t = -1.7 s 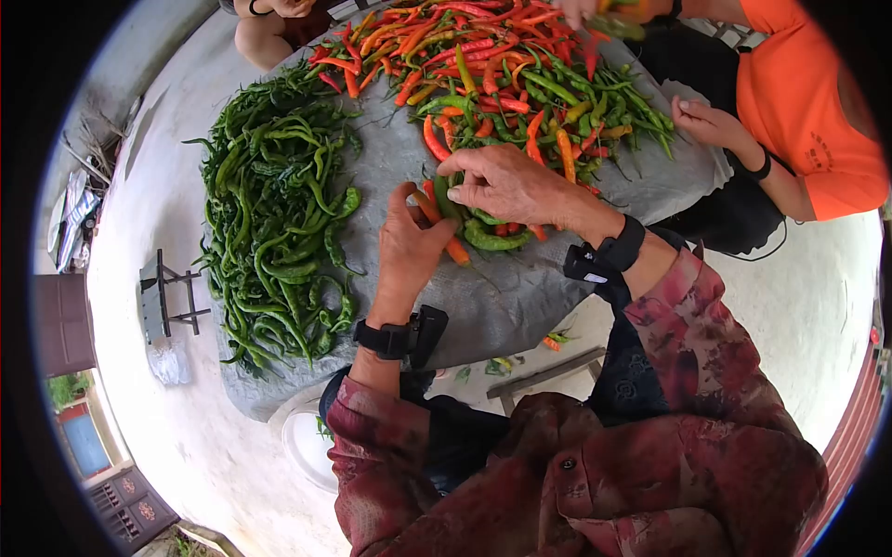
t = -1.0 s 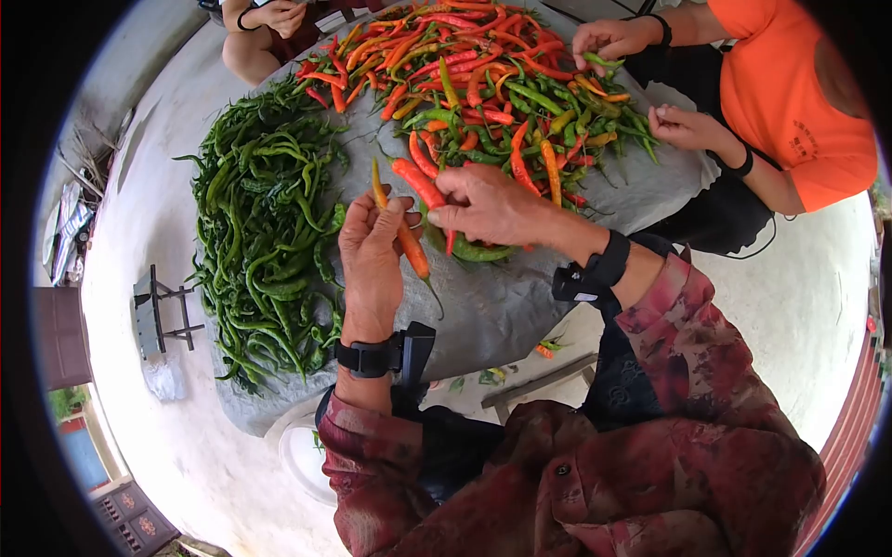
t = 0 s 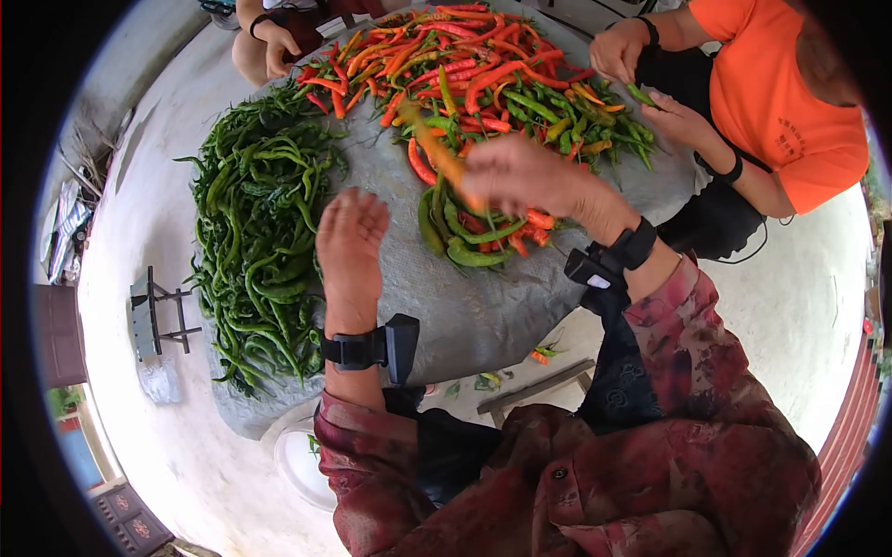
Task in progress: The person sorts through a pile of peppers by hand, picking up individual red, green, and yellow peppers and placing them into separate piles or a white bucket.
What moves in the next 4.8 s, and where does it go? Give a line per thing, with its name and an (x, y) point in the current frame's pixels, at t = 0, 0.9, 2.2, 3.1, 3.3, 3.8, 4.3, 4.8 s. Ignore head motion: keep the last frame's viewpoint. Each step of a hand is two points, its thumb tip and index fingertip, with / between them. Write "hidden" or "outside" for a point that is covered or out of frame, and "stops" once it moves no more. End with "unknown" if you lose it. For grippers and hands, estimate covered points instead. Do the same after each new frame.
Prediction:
orange pepper with yellow-green tip: (443, 160) (478, 68) (478, 68) (478, 68) (478, 68) (478, 68) (478, 68) hidden
slender curved green pepper: (426, 223) (411, 184) (444, 203) (384, 234) (384, 240) (427, 244) (460, 249) (457, 112)
slender yellow-green pepper: hidden hidden hidden hidden (437, 207) (473, 136) (454, 180) (472, 133)
left hand: (333, 199)/(343, 191) (413, 202)/(417, 189) (430, 193)/(446, 209) (334, 190)/(370, 193) (346, 194)/(372, 192) (400, 192)/(411, 195) (417, 197)/(436, 195) (388, 193)/(419, 182)
right hand: (462, 185)/(475, 198) (428, 236)/(440, 219) (463, 207)/(446, 175) (443, 230)/(430, 198) (449, 229)/(432, 196) (477, 167)/(465, 153) (450, 213)/(463, 213) (458, 131)/(468, 146)

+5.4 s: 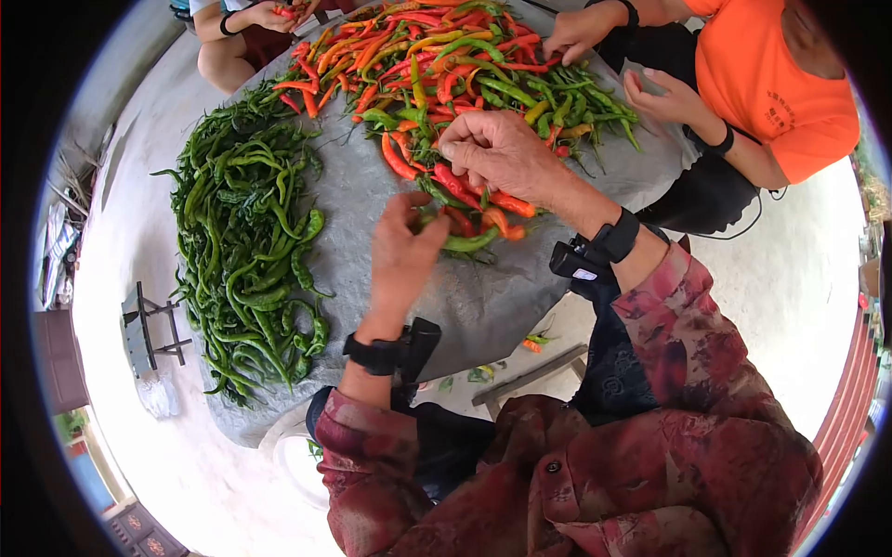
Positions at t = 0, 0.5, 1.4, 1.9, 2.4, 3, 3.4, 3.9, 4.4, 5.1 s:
thick light green pepper: (464, 244) (417, 192) (471, 50) stops
curled orange-red pepper: hidden hidden (413, 174) (463, 94) stops
dark green pepper: hidden hidden (438, 226) (425, 229) (414, 233) (417, 200) (422, 199) (383, 198) (383, 220) (416, 126)
wrinkled orange pepper: hidden hidden (459, 224) (459, 224) (458, 221) (452, 223) (449, 227) (432, 227) (455, 139) hidden
left hand: (442, 219)/(423, 203) (378, 190)/(385, 183) (410, 199)/(408, 191) (444, 240)/(424, 216) (439, 245)/(426, 237) (425, 231)/(410, 206) (445, 223)/(440, 211) (402, 202)/(401, 181) (372, 195)/(393, 189) (379, 201)/(402, 195)
right hand: (443, 149)/(441, 151) (445, 229)/(450, 215) (422, 176)/(423, 148) (449, 181)/(446, 164) (470, 270)/(476, 250) (477, 233)/(477, 209) (467, 242)/(460, 230) (474, 252)/(462, 232) (482, 153)/(467, 153) (435, 168)/(435, 172)

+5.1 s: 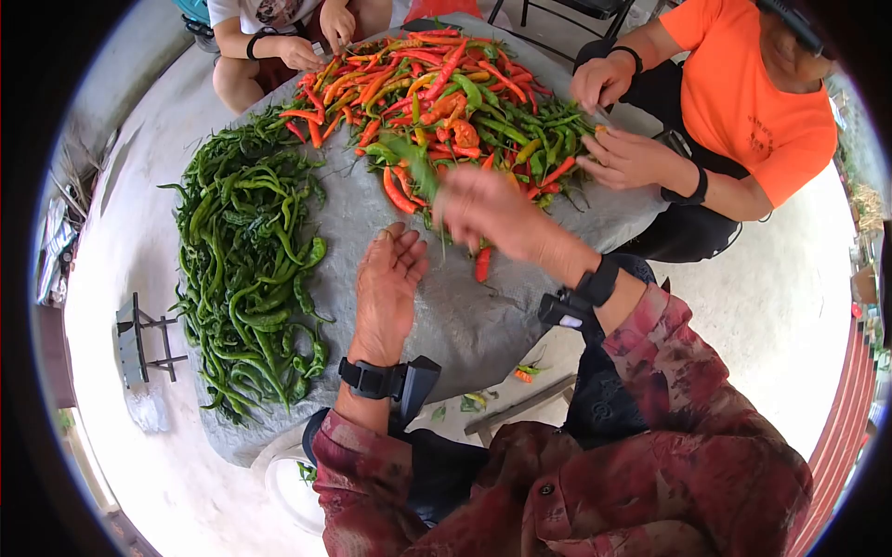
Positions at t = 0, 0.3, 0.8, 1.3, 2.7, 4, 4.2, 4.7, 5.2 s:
curved orange-red pepper: hidden hidden (459, 171) (413, 250) (458, 101) stops
wrinkled red pepper: (450, 223) (450, 223) (450, 223) (450, 223) (450, 223) (452, 250) (448, 262) (443, 255) (415, 264)
long bright orange pepper: hidden (472, 240) (472, 240) (472, 240) (472, 240) (458, 219) (449, 224) (463, 226) (479, 229)
left hand: (382, 233)/(403, 228) (404, 232)/(423, 229) (427, 236)/(444, 235) (387, 225)/(412, 229) (378, 227)/(390, 219) (428, 241)/(420, 217) (428, 246)/(419, 213) (420, 244)/(424, 219) (396, 224)/(401, 210)
right hand: (436, 203)/(436, 207) (474, 197)/(487, 180) (473, 203)/(469, 158) (457, 269)/(453, 248) (467, 174)/(475, 144) (454, 237)/(448, 223) (446, 232)/(442, 207) (446, 242)/(471, 235) (452, 218)/(438, 229)

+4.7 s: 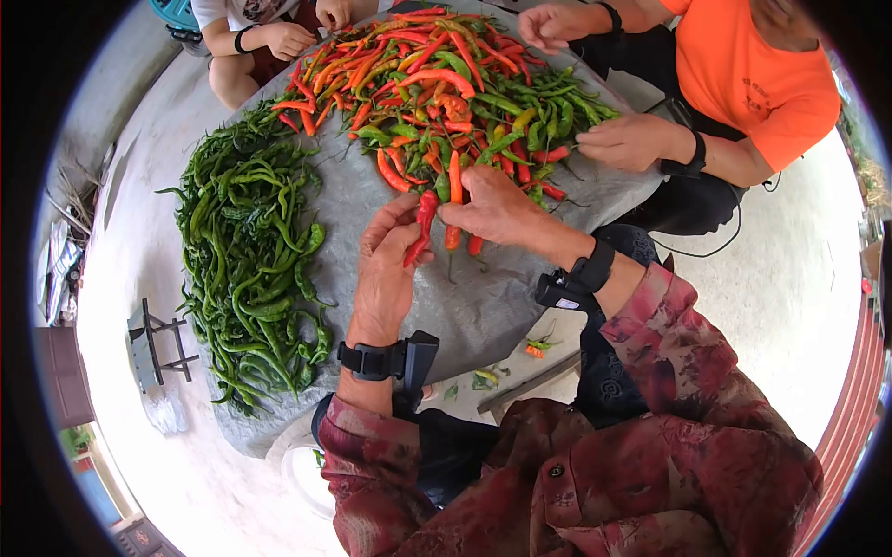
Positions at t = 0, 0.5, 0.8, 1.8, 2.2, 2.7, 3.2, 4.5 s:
wrinkled red pepper: (422, 227) (393, 237) (415, 246) (381, 243) (379, 246) (390, 246) (373, 258) (431, 234)
long bright orange pepper: (454, 199) (468, 200) (451, 214) (385, 206) (394, 212) (395, 211) (390, 213) (421, 230)
short green pepper: (443, 187) (442, 181) (430, 206) (367, 205) (374, 207) (377, 207) (370, 209) hidden
light green pepper: hidden hidden hidden (426, 203) (422, 198) (444, 88) hidden hidden
long tapered orange pepper: hidden hidden hidden hidden hidden (455, 188) (441, 190) (427, 167)
left hand: (414, 221)/(417, 195) (388, 203)/(393, 188) (411, 204)/(427, 193) (389, 210)/(387, 201) (392, 206)/(389, 199) (394, 209)/(394, 201) (387, 207)/(384, 198) (427, 202)/(435, 190)
right hand: (440, 217)/(466, 209) (441, 191)/(430, 204) (425, 210)/(428, 216) (455, 225)/(459, 217) (450, 205)/(447, 207) (460, 183)/(453, 150) (462, 214)/(461, 191) (438, 198)/(441, 182)

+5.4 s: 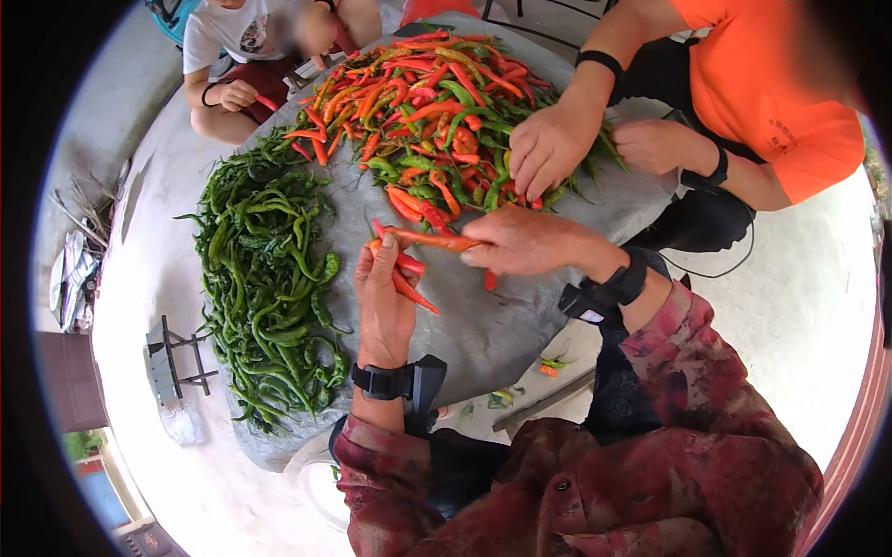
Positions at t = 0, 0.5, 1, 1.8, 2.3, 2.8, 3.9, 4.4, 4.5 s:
wrinkled red pepper: (401, 258) (420, 238) hidden hidden hidden hidden hidden hidden hidden
long bright orange pepper: (406, 288) (424, 288) (410, 280) (414, 260) (489, 171) stops
long tapered orange pepper: (435, 241) (477, 144) stops
thin yellow-orange pepper: hidden hidden hidden (535, 233) (535, 233) (521, 218) (493, 163) (467, 245) (473, 252)
small red pepper: (491, 278) (491, 278) (491, 278) (491, 278) (491, 278) (489, 271) hidden (459, 271) (459, 277)
small olive-green pepper: hidden hidden (516, 247) (516, 247) (516, 247) (525, 258) (465, 260) (440, 245) (437, 241)
left hand: (386, 239)/(392, 232) (415, 239)/(420, 236) (377, 244)/(399, 240) (373, 244)/(391, 239) (495, 277)/(481, 267) (492, 277)/(479, 268) (455, 256)/(461, 253) (450, 248)/(461, 239) (448, 248)/(461, 240)
right hand: (463, 260)/(482, 252) (434, 260)/(436, 227) (456, 155)/(460, 157) (444, 280)/(460, 269) (515, 212)/(538, 208) (526, 228)/(551, 220) (492, 173)/(493, 195) (475, 250)/(470, 227) (464, 261)/(464, 236)

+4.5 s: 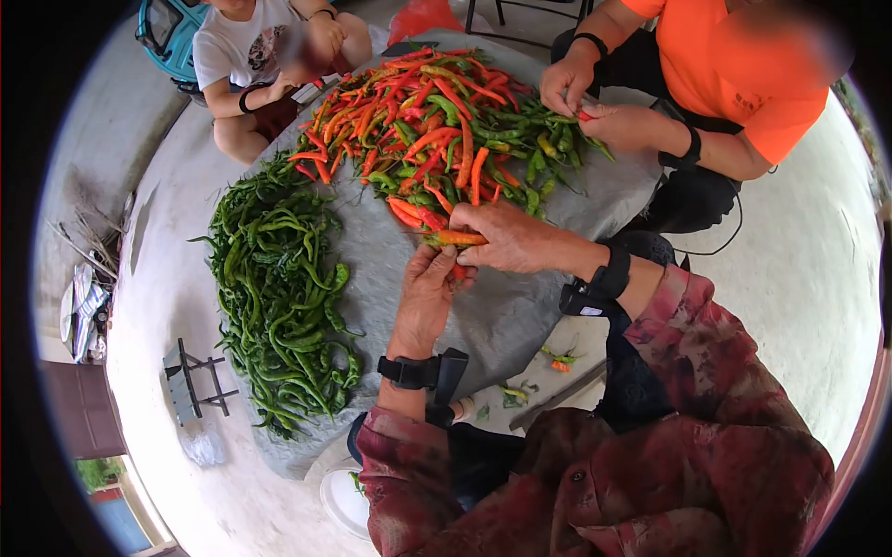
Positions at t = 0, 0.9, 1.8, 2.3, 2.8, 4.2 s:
thin yellow-orange pepper: (461, 238) (443, 246) (446, 264) (452, 251) stops
bent light green pepper: hidden hidden (483, 200) (486, 219) (451, 214) (433, 236)
left hand: (446, 246)/(457, 237) (432, 237)/(443, 246) (419, 241)/(416, 231) (441, 244)/(417, 219) (469, 261)/(432, 221) (439, 244)/(445, 239)
right hand: (461, 255)/(459, 234) (453, 252)/(463, 252) (497, 218)/(507, 209) (468, 199)/(482, 209) (452, 237)/(469, 238) (452, 245)/(452, 244)

